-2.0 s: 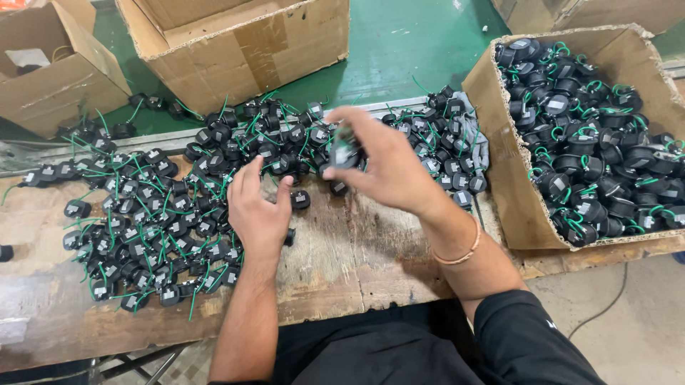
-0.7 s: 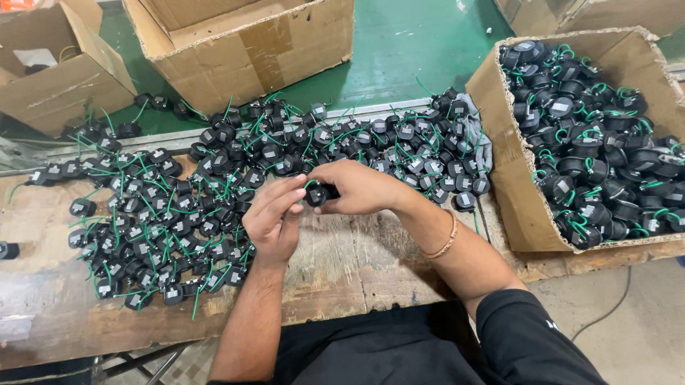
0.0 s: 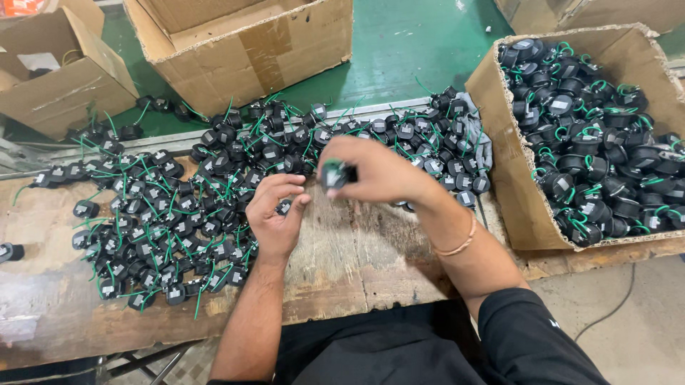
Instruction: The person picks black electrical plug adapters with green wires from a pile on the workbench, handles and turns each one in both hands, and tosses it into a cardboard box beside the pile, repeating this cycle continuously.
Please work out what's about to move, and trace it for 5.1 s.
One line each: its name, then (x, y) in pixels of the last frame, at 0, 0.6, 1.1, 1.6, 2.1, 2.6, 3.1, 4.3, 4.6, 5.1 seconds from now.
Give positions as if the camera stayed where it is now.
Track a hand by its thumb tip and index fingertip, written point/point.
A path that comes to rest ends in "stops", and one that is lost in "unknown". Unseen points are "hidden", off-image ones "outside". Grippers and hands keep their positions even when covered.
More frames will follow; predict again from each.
black plug adapter with green wire: (338, 175) (579, 72) hidden hidden hidden hidden hidden hidden hidden hidden
left hand: (312, 193)/(299, 190) (313, 193)/(306, 183) (311, 193)/(306, 184) (309, 195)/(303, 187) (202, 295)/(171, 281) (238, 303)/(180, 261) (289, 275)/(241, 230) (334, 203)/(307, 167) (328, 176)/(319, 165) (320, 176)/(320, 170)
right hand: (333, 200)/(325, 178) (611, 68)/(639, 48) (654, 78)/(658, 49) outside outside/(682, 189) (683, 194)/(672, 185) (657, 188)/(638, 185) (634, 194)/(642, 193) (573, 195)/(576, 190) (517, 203)/(513, 198)

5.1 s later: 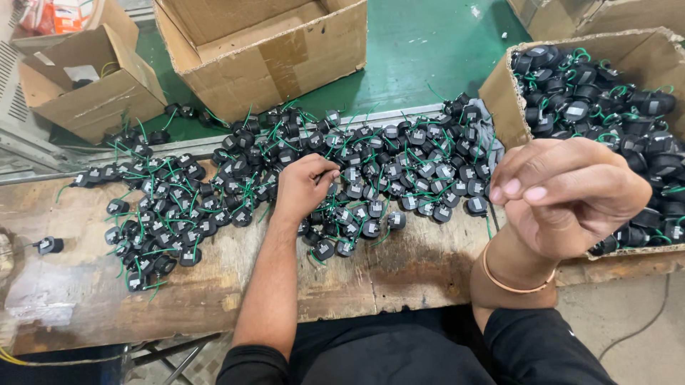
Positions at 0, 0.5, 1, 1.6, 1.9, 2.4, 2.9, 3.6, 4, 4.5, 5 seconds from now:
black plug adapter with green wire: hidden hidden hidden (348, 193) (354, 186) (354, 177) (353, 176) (365, 179) (370, 177) (369, 175) (374, 177)
left hand: (336, 174)/(336, 168) (342, 171)/(341, 166) (347, 180)/(351, 178) (333, 170)/(329, 165) (330, 169)/(326, 161) (339, 172)/(338, 166) (348, 173)/(341, 160) (357, 180)/(355, 172) (356, 178)/(352, 174) (351, 173)/(348, 171) (346, 171)/(344, 172)
right hand: (539, 191)/(535, 186) (444, 204)/(437, 192) (427, 213)/(416, 191) (357, 213)/(335, 177) (361, 208)/(326, 158) (361, 196)/(336, 129) (359, 192)/(329, 140) (358, 207)/(348, 151) (366, 201)/(367, 170) (367, 196)/(361, 165) (371, 197)/(370, 168)

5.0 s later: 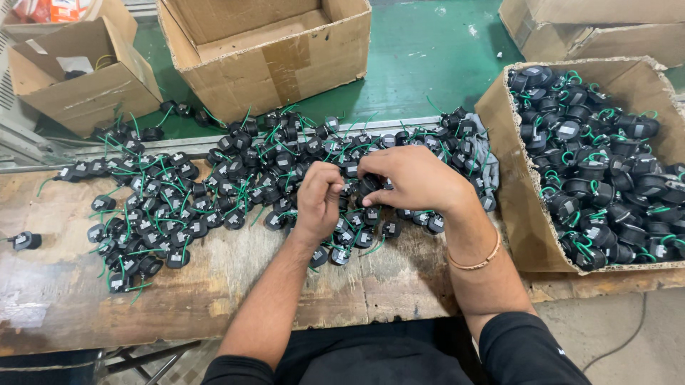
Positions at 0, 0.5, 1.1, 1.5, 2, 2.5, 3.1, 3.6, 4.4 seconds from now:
black plug adapter with green wire: (369, 185) (383, 168) (394, 158) (398, 158) (369, 173) (347, 188) (353, 181) (352, 194) (380, 221)
left hand: (342, 178)/(339, 179) (313, 172)/(326, 158) (318, 171)/(322, 166) (319, 170)/(323, 165) (328, 174)/(329, 172) (320, 174)/(318, 170) (336, 186)/(330, 177) (344, 189)/(327, 182) (320, 184)/(325, 173)
right hand: (365, 205)/(365, 176) (380, 188)/(382, 153) (393, 180)/(377, 132) (387, 181)/(374, 137) (362, 193)/(343, 163) (344, 212)/(337, 184) (350, 202)/(342, 173) (350, 218)/(341, 189) (390, 241)/(360, 220)

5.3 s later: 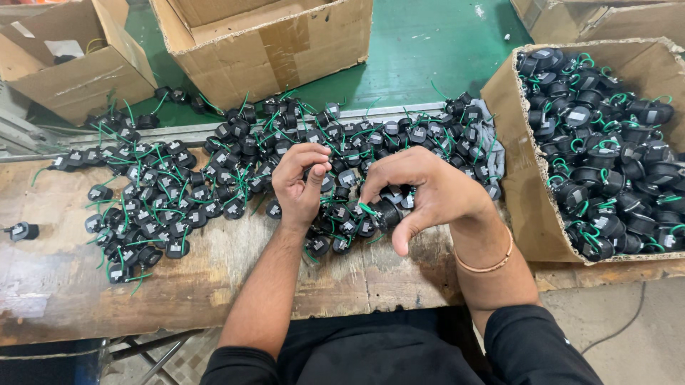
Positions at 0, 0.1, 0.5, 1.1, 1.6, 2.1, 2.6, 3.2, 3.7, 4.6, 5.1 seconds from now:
black plug adapter with green wire: (385, 215) (385, 216) (385, 219) (496, 85) hidden hidden hidden hidden hidden hidden hidden
black plug adapter with green wire: hidden hidden hidden hidden hidden hidden (336, 183) (336, 176) (396, 125) hidden hidden
black plug adapter with green wire: hidden hidden hidden hidden hidden hidden hidden hidden hidden (331, 182) (341, 166)
left hand: (325, 163)/(326, 158) (325, 162)/(325, 158) (329, 158)/(325, 155) (330, 165)/(328, 148) (322, 163)/(323, 155) (319, 154)/(321, 150) (328, 164)/(324, 161) (337, 171)/(321, 168) (318, 158)/(310, 142) (323, 161)/(323, 155) (329, 167)/(326, 160)
right hand: (407, 257)/(372, 202) (406, 259)/(371, 203) (412, 259)/(374, 203) (529, 93)/(511, 45) (641, 86)/(637, 73) (627, 80)/(650, 20) (339, 204)/(327, 176) (337, 193)/(338, 169) (378, 139)/(382, 111) (335, 203)/(322, 165) (339, 190)/(341, 161)

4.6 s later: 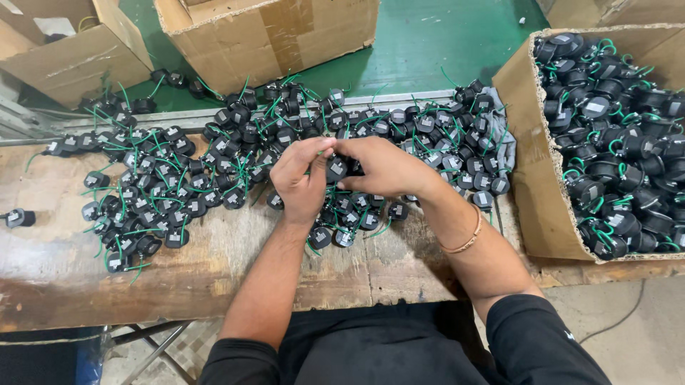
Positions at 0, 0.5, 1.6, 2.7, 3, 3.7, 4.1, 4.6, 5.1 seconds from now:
black plug adapter with green wire: (336, 168) (347, 152) (409, 106) (406, 105) (378, 116) (359, 154) (363, 146) (387, 136) (419, 123)
black plug adapter with green wire: hidden hidden hidden hidden (326, 145) (335, 161) (340, 152) (335, 166) (352, 174)
left hand: (328, 146)/(328, 140) (335, 153)/(331, 145) (321, 156)/(313, 145) (309, 142)/(313, 133) (315, 136)/(316, 126) (311, 158)/(315, 142) (334, 158)/(327, 147) (316, 157)/(309, 148) (343, 156)/(347, 137)
right hand: (340, 190)/(327, 150) (345, 177)/(347, 146) (394, 130)/(402, 100) (392, 127)/(392, 96) (368, 137)/(360, 88) (340, 184)/(335, 152) (343, 169)/(340, 138) (342, 179)/(334, 148) (347, 195)/(359, 155)

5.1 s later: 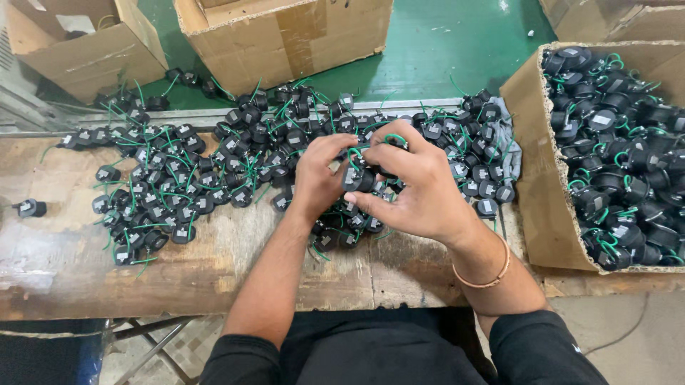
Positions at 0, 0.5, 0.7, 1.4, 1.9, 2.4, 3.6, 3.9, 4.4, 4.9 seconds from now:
black plug adapter with green wire: hidden (451, 126) (446, 128) hidden hidden hidden (405, 120) hidden hidden hidden
black plug adapter with green wire: (427, 131) (474, 113) (470, 116) hidden hidden hidden (417, 108) hidden hidden hidden
black plug adapter with green wire: (359, 179) (503, 108) (506, 125) (355, 173) (368, 159) (366, 164) (450, 101) (376, 133) (365, 147) (377, 142)
black plug adapter with green wire: hidden hidden hidden (332, 172) (344, 159) (343, 165) (432, 82) (354, 123) (342, 138) (354, 131)
black plug adapter with green wire: hidden hidden hidden hidden hidden hidden (346, 157) (334, 163) (327, 162) (336, 155)
left hand: (349, 161)/(354, 142) (355, 171)/(360, 154) (341, 153)/(341, 144) (330, 151)/(319, 146) (341, 160)/(336, 151) (340, 157)/(326, 146) (338, 153)/(334, 145) (330, 154)/(324, 147) (323, 144)/(318, 135) (324, 148)/(315, 128)
right hand: (353, 199)/(367, 160) (484, 127)/(488, 100) (472, 122)/(479, 110) (337, 198)/(325, 166) (343, 181)/(350, 155) (345, 182)/(345, 157) (436, 93)/(421, 72) (354, 136)/(346, 113) (343, 162)/(333, 133) (350, 154)/(344, 125)

